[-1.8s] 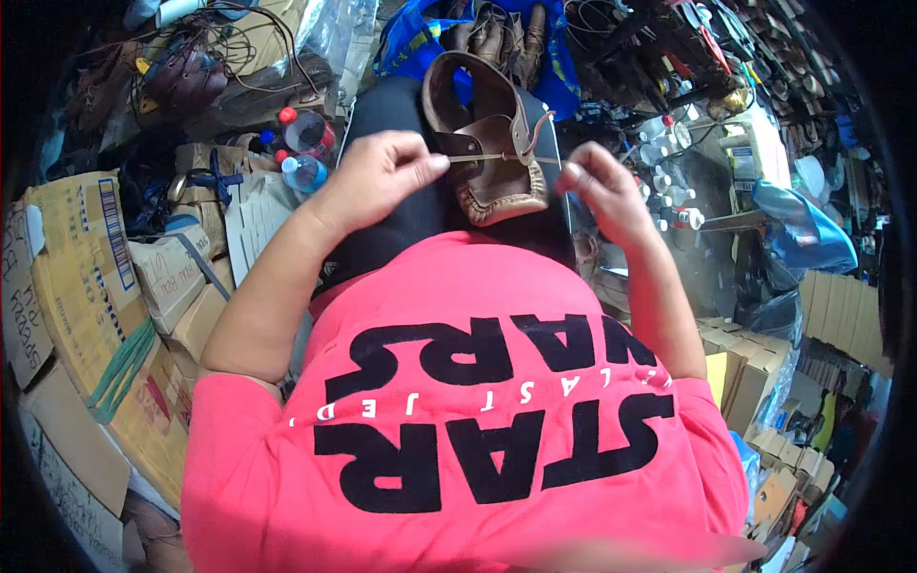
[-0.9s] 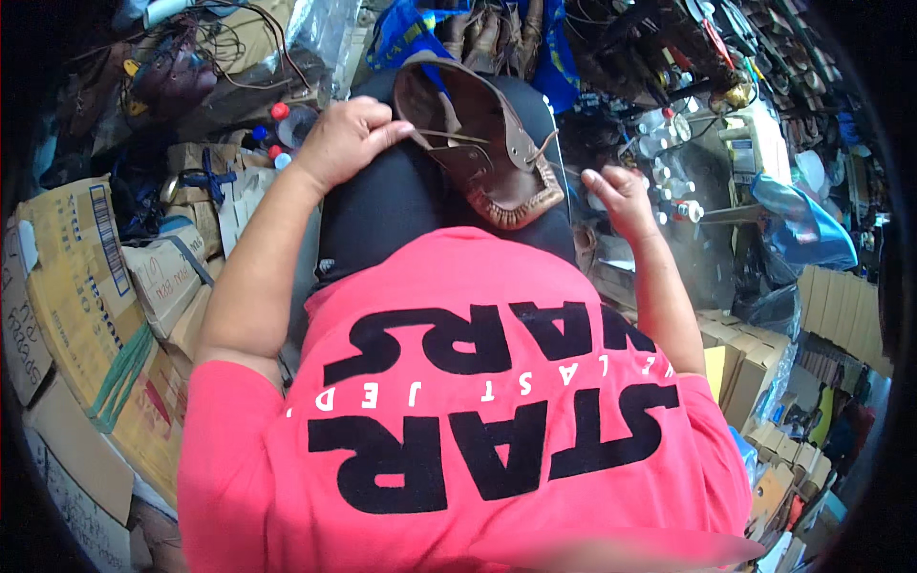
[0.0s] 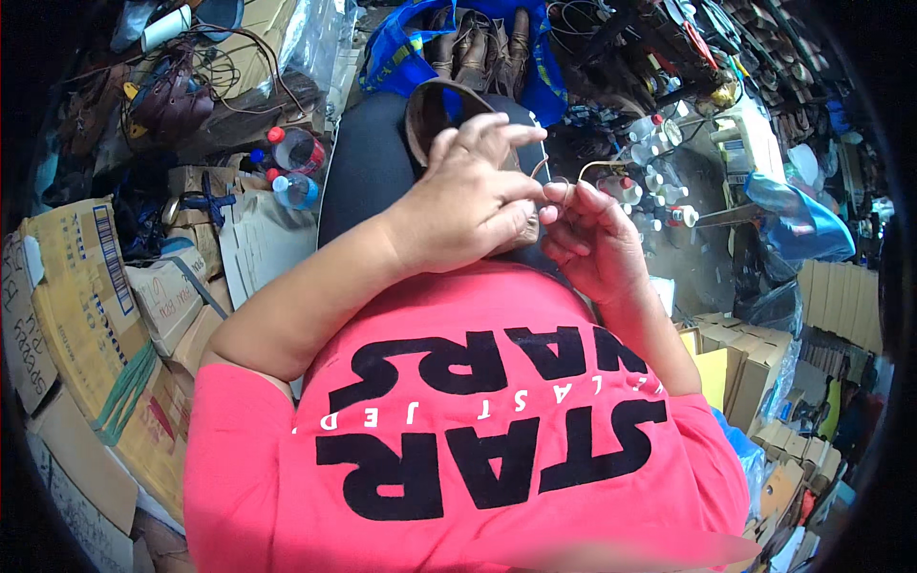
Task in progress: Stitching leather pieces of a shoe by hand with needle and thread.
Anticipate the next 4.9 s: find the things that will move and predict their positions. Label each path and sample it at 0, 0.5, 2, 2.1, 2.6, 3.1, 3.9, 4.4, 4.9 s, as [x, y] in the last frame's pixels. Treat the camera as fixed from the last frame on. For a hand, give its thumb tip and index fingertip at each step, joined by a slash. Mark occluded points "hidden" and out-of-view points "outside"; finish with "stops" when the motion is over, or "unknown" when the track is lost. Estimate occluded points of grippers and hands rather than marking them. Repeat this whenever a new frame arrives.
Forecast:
brown leather shoe upper: [447, 115] [447, 115] [447, 115] [447, 115] [473, 169] [463, 109] [369, 129] [361, 129] [357, 132]
tan thread with needles: [580, 172] [537, 208] [438, 135] [431, 152] [479, 247] [404, 138] [385, 119] [364, 116] [356, 113]
left hand: [519, 204]/[537, 178] [512, 222]/[520, 215] [339, 65]/[351, 87] [369, 94]/[381, 107] [437, 319]/[417, 298] [197, 150]/[183, 135] [400, 173]/[390, 167] [388, 166]/[377, 166] [384, 171]/[373, 168]
right hand: [588, 185]/[544, 189] [544, 220]/[520, 242] [611, 213]/[590, 214] [607, 259]/[598, 251] [488, 179]/[534, 162] [515, 110]/[519, 121] [530, 57]/[530, 67] [655, 104]/[658, 115] [637, 110]/[645, 105]

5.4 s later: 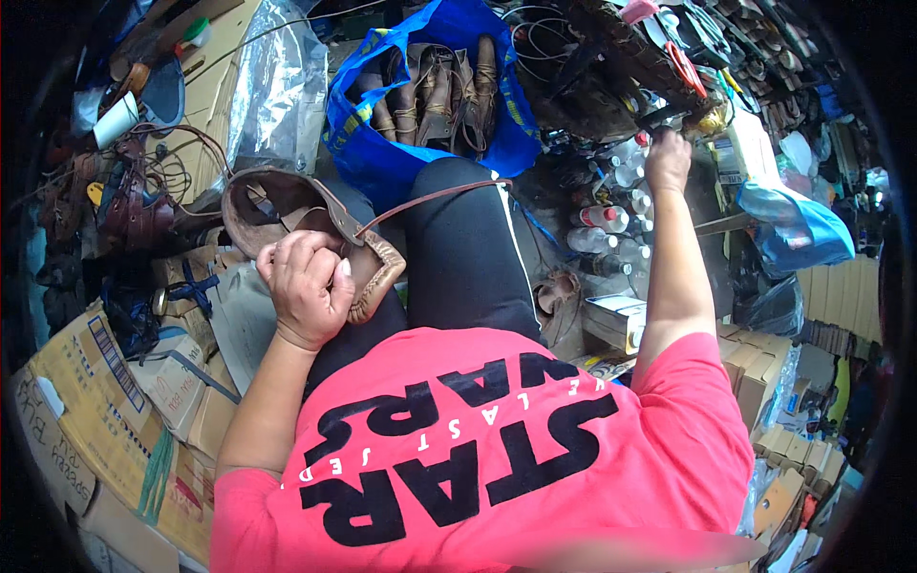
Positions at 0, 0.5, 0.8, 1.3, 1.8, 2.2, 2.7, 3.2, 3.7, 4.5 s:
brown leather shoe upper: [312, 223] [320, 218] [317, 222] [319, 225] [324, 231] [325, 232] [322, 239] [317, 239] [317, 242] [319, 230]
tan thread with needles: [309, 209] [320, 206] [320, 208] [333, 211] [342, 221] [342, 222] [357, 269] stops
blue-handled scissors: hidden [608, 230] [521, 207] [520, 234] [514, 251] [460, 300] [447, 298] [449, 303] [422, 287] [415, 281]
left hand: [344, 267]/[335, 264] [350, 259]/[339, 258] [346, 256]/[336, 258] [368, 272]/[348, 269] [368, 279]/[348, 282] [362, 279]/[350, 283] [351, 289]/[345, 287] [342, 292]/[340, 295] [359, 297]/[348, 298] [368, 298]/[363, 302]
right hand: [658, 141]/[661, 137] [673, 199]/[666, 203] [589, 192]/[575, 195] [535, 286]/[533, 263] [517, 304]/[517, 283] [485, 339]/[480, 320] [478, 325]/[464, 316] [483, 336]/[466, 323] [443, 323]/[438, 307] [430, 316]/[443, 303]

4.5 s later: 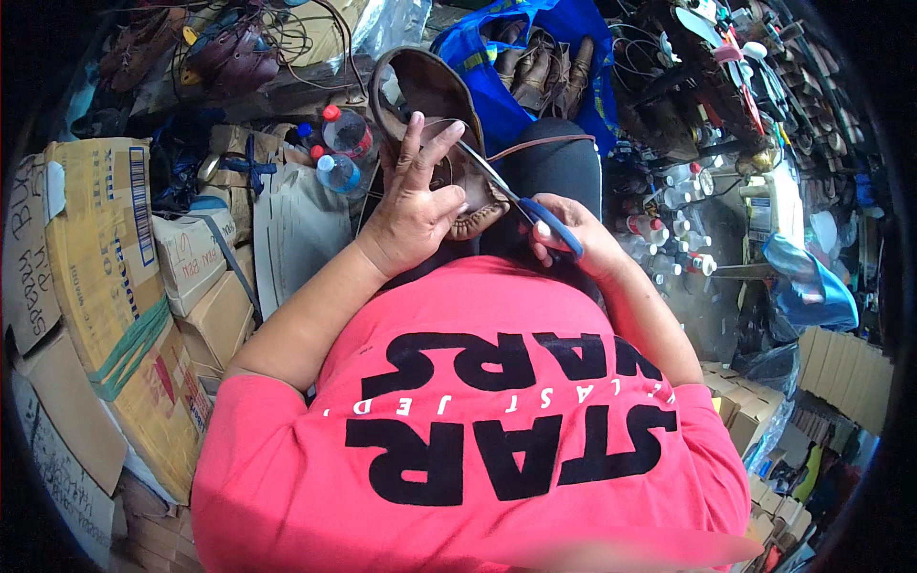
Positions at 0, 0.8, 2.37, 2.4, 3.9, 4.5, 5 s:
brown leather shoe upper: [437, 126] [443, 141] [500, 172] [508, 176] [523, 207] stops
tan thread with needles: [453, 172] [459, 174] [447, 101] [456, 90] [511, 153] [515, 146] [516, 175]
blue-handled scissors: [516, 198] [674, 160] hidden hidden hidden hidden hidden
left hand: [459, 206]/[455, 207] [445, 214]/[443, 211] [429, 123]/[433, 129] [442, 130]/[444, 135] [489, 139]/[477, 137] [506, 140]/[511, 130] [502, 165]/[511, 156]
right hand: [524, 231]/[532, 228] [667, 179]/[664, 169] [586, 175]/[601, 160] [577, 173]/[588, 157] [538, 138]/[520, 132] [527, 144]/[510, 140] [531, 174]/[521, 177]

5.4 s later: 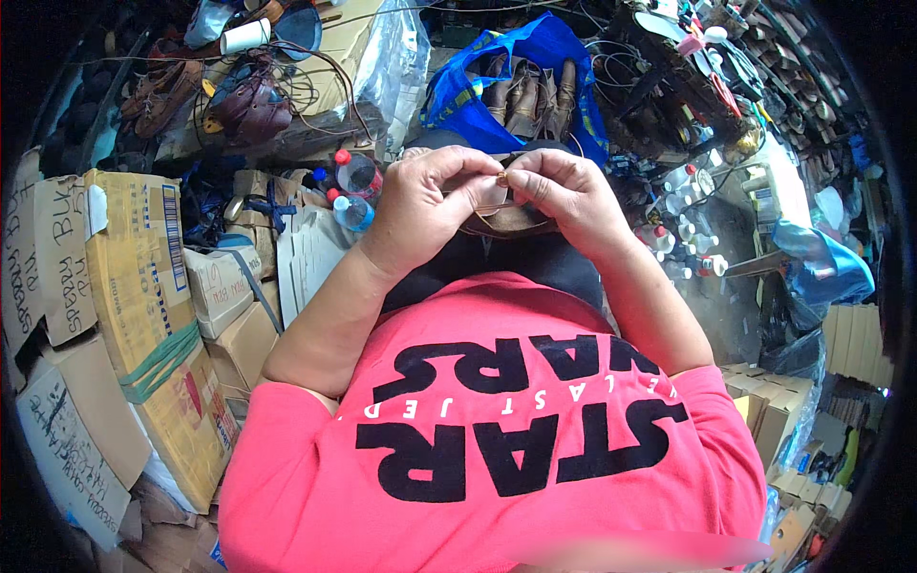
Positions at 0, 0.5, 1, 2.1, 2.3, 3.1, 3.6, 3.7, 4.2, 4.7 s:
brown leather shoe upper: [507, 215] [507, 215] [507, 215] [517, 201] [508, 212] [467, 176] [476, 73] [510, 88] [472, 153] [428, 163]
tan thread with needles: [502, 183] [489, 187] [511, 127] hidden hidden hidden hidden hidden hidden hidden
left hand: [489, 182]/[492, 172] [471, 172]/[467, 168] [306, 94]/[303, 93] [509, 150]/[517, 126] [522, 153]/[525, 131] [600, 218]/[563, 205] [465, 9]/[537, 40] [489, 26]/[541, 50] [474, 205]/[475, 166] [414, 153]/[451, 159]
right hand: [512, 176]/[501, 183] [497, 191]/[496, 202] [655, 197]/[649, 203] unknown

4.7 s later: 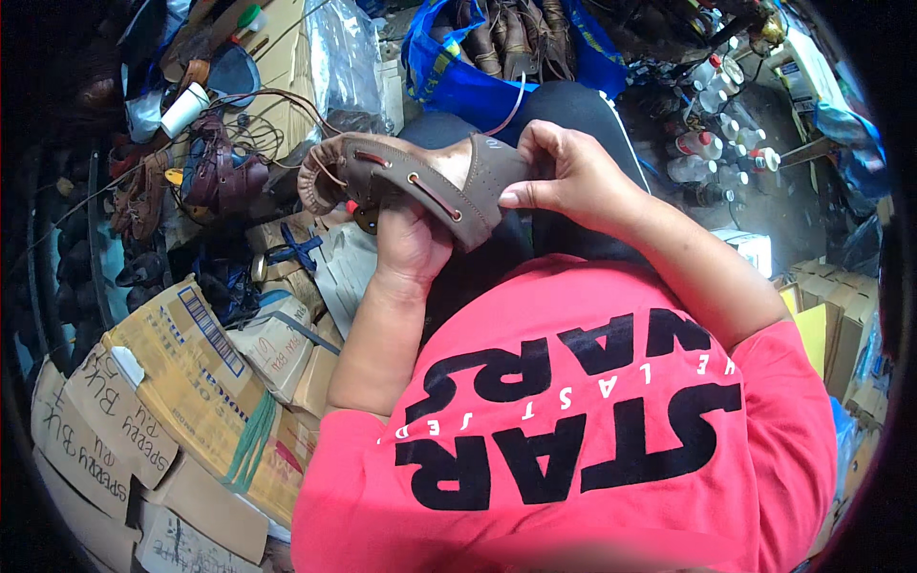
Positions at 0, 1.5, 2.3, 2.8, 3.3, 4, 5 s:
brown leather shoe upper: [423, 179] [523, 233] [565, 203] [544, 192] [540, 188] [544, 184] [542, 169]
left hand: [407, 162]/[453, 145] [527, 246]/[528, 191] [539, 147]/[572, 154] [515, 153]/[546, 142] [504, 143]/[536, 141] [521, 142]/[553, 146] [514, 124]/[550, 128]
right hand: [500, 200]/[522, 171] [639, 288]/[591, 266] [587, 200]/[555, 183] [601, 157]/[582, 153] [568, 175]/[541, 163] [571, 180]/[547, 175] [567, 148]/[552, 135]

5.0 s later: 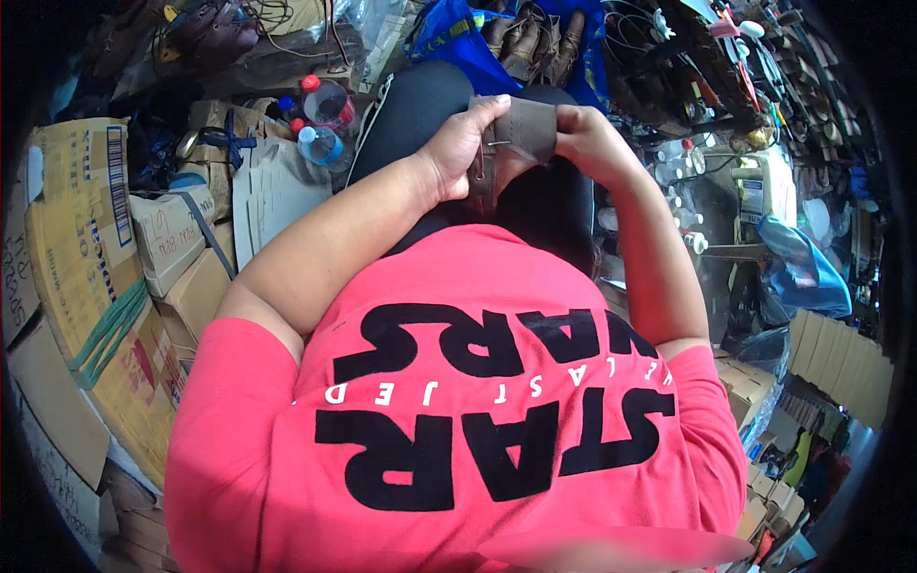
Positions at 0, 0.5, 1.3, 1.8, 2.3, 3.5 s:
brown leather shoe upper: [510, 143] [489, 175] [507, 143] stops
tan thread with needles: [494, 145] [507, 169] [530, 214] [528, 216] [522, 205] [505, 188]
left hand: [504, 98]/[530, 117] [501, 96]/[522, 122] [515, 170]/[524, 155] [517, 164]/[527, 147] [493, 142]/[506, 140] [492, 145]/[501, 142]
right hand: [537, 140]/[527, 125] [499, 134]/[497, 125] [557, 181]/[551, 168] [539, 168]/[536, 155] [536, 170]/[530, 157] [523, 162]/[523, 156]

